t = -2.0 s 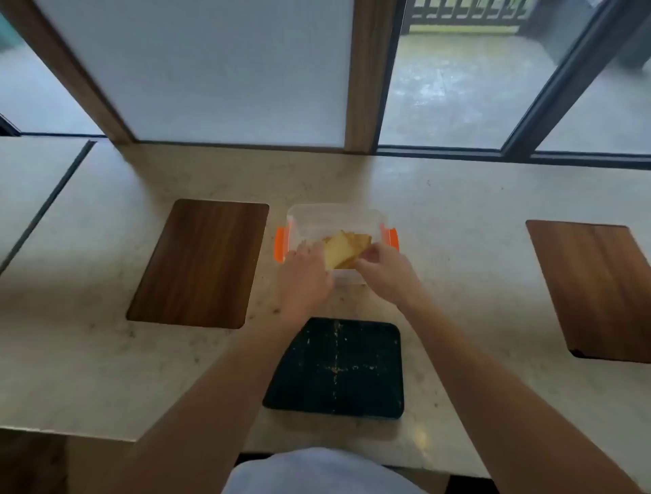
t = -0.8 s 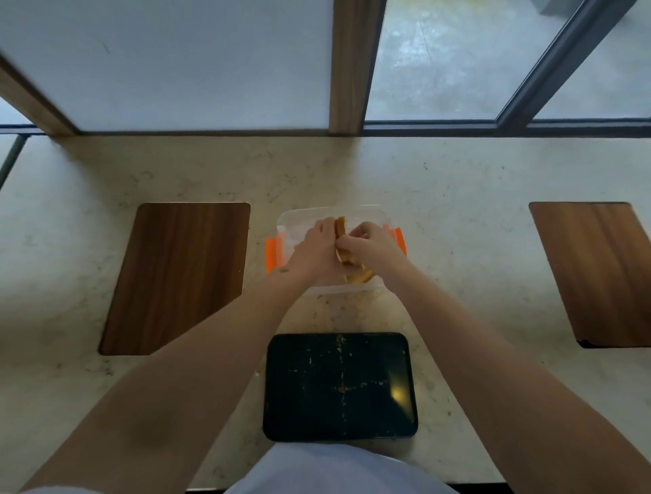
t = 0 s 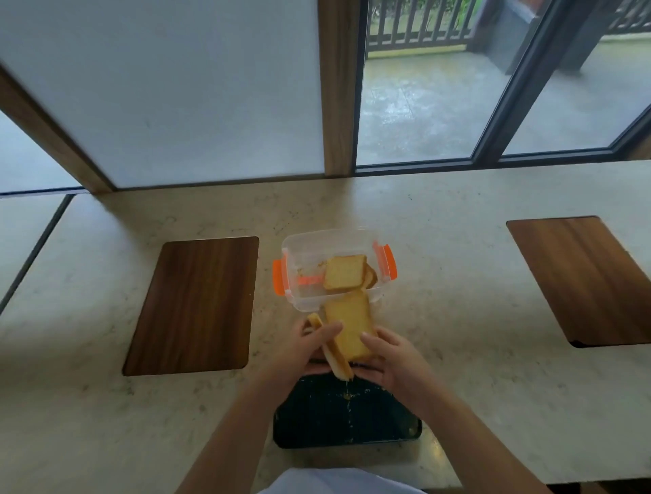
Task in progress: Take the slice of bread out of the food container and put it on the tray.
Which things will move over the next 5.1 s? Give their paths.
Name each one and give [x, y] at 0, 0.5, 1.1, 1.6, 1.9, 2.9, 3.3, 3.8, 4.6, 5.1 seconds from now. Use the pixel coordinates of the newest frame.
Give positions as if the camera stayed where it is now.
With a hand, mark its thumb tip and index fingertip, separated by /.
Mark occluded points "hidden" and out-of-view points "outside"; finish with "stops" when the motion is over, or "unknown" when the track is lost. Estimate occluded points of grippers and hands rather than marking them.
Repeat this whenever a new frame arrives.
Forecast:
slice of white bread: [351, 324] [327, 385] [330, 371] [320, 369] [314, 368] [308, 365] stops
slice of white bread: [331, 348] [292, 396] [285, 396] [277, 395] [276, 396] [283, 372] [307, 392] [308, 417] stops
left hand: [345, 327]/[334, 326] [300, 374]/[296, 380] [293, 374]/[289, 379] [284, 370]/[282, 378] [283, 372]/[282, 381] [261, 345]/[281, 346] [294, 394]/[278, 382] [294, 424]/[284, 409] [291, 422]/[281, 402] [290, 398]/[282, 396]
right hand: [358, 336]/[351, 332] [333, 373]/[333, 373] [351, 356]/[356, 354] [336, 374]/[348, 364] [334, 376]/[339, 360] [309, 389]/[305, 401] [338, 406]/[336, 399] [334, 433]/[337, 440] [328, 425]/[325, 409] [324, 402]/[334, 384]

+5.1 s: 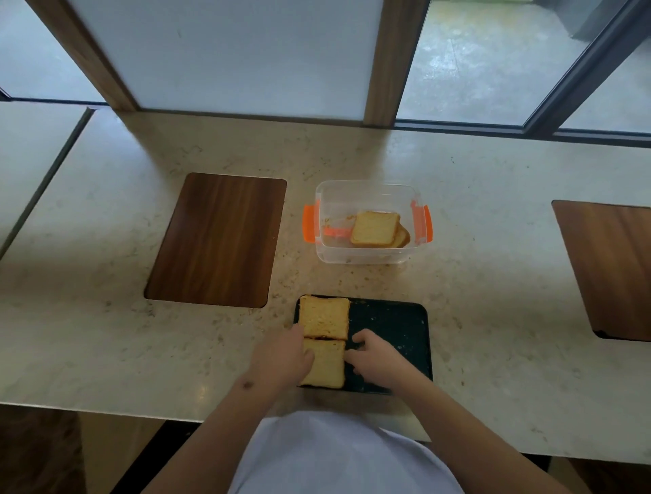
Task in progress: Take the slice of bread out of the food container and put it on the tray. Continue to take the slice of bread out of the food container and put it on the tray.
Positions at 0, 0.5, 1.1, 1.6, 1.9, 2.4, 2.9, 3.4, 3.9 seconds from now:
slice of white bread: [375, 228] [375, 228] [370, 219] [365, 219] [366, 210] [375, 245] [360, 363] [371, 361] [357, 342]
brown crust slice of bread: [401, 236] hidden hidden hidden [372, 193] [400, 224] [377, 342] [393, 330] [382, 340]
left hand: [310, 343]/[301, 340] [370, 215]/[372, 218] [372, 223]/[385, 236] [380, 224]/[380, 232] [399, 200]/[384, 215] [394, 229]/[359, 226] [385, 350]/[366, 330] [393, 347]/[387, 331] [373, 327]/[358, 317]
right hand: [342, 351]/[351, 337] [379, 218]/[378, 216] [363, 223]/[387, 222] [362, 232]/[372, 236] [368, 223]/[367, 218] [370, 256]/[371, 241] [376, 339]/[367, 348] [387, 323]/[375, 338] [389, 337]/[382, 333]

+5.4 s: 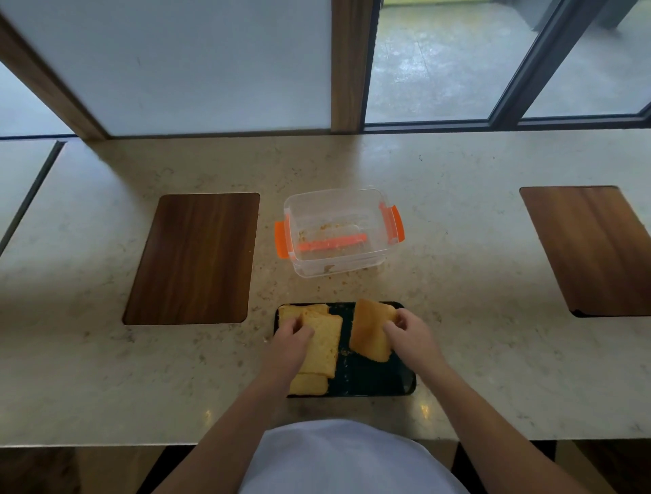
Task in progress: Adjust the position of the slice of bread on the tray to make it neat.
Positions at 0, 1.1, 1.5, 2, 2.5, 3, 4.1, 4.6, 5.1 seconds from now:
slice of white bread: [319, 344] [327, 343] [328, 351] [325, 355] [360, 345] [387, 366] [393, 378] [357, 380] [357, 380]
left hand: [310, 326]/[308, 324] [318, 325]/[317, 318] [317, 331]/[320, 327] [314, 330]/[304, 321] [340, 333]/[340, 326] [360, 359]/[359, 355] [364, 369]/[355, 355] [291, 324]/[290, 318] [277, 328]/[274, 337]
right hand: [385, 325]/[388, 332] [387, 350]/[375, 316] [391, 344]/[378, 298] [389, 346]/[376, 300] [378, 341]/[371, 351] [402, 351]/[399, 351] [398, 379]/[405, 386] [354, 348]/[361, 337] [323, 335]/[329, 327]

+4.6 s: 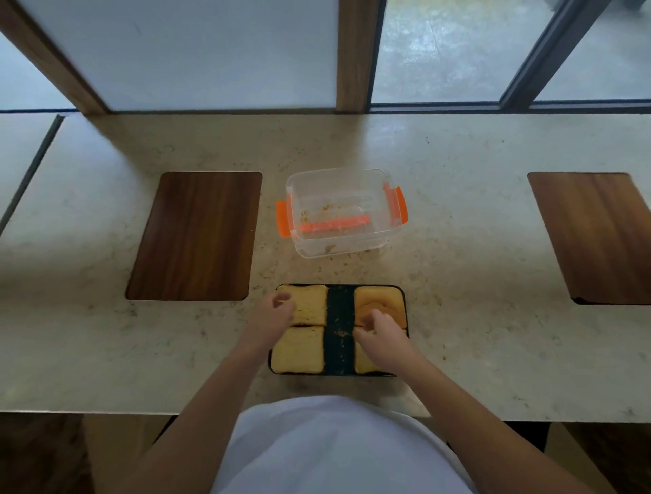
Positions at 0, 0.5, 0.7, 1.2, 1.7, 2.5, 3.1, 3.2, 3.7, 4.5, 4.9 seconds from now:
slice of white bread: [298, 349] [298, 349] [298, 349] [298, 349] [291, 348] [309, 350] [310, 349] [310, 349] [304, 349] [310, 338] [310, 338]
left hand: [291, 302]/[291, 297] [277, 305]/[274, 314] [278, 305]/[277, 313] [296, 299]/[301, 301] [269, 339]/[279, 347] [291, 319]/[288, 309] [291, 308]/[282, 303] [290, 311]/[280, 304] [292, 321]/[288, 311] [364, 298]/[358, 292] [369, 293]/[357, 290]
right hand: [353, 328]/[360, 317] [323, 314]/[329, 307] [320, 315]/[323, 311] [337, 315]/[346, 307] [318, 352]/[320, 354] [342, 323]/[348, 316] [322, 316]/[330, 313] [323, 315]/[329, 312] [328, 342]/[338, 326] [391, 309]/[403, 302] [390, 309]/[401, 307]

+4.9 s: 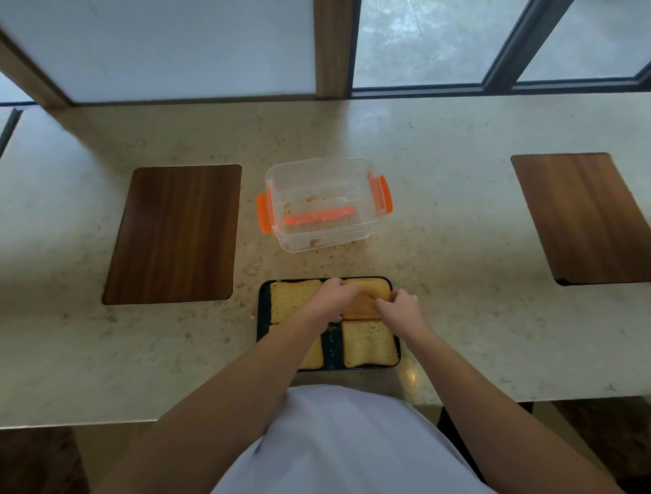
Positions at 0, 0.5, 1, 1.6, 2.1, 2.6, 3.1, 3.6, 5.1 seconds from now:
slice of white bread: [310, 353] [310, 353] [310, 353] [310, 353] [310, 353] [310, 353] [276, 352] [287, 350] [284, 344]
slice of white bread: [369, 343] [369, 343] [368, 345] [361, 346] [359, 345] [350, 353] stops
left hand: [356, 286]/[344, 283] [337, 292]/[338, 286] [339, 335]/[334, 318] [349, 336]/[338, 321] [338, 326]/[332, 316] [267, 328]/[264, 309] [273, 327]/[273, 306] [279, 327]/[275, 311] [320, 353]/[315, 329]
right hand: [378, 302]/[389, 299] [374, 300]/[380, 301] [381, 326]/[390, 320] [372, 329]/[382, 319] [372, 330]/[380, 320] [322, 328]/[329, 308] [312, 329]/[317, 321] [312, 325]/[321, 316] [348, 350]/[363, 325]

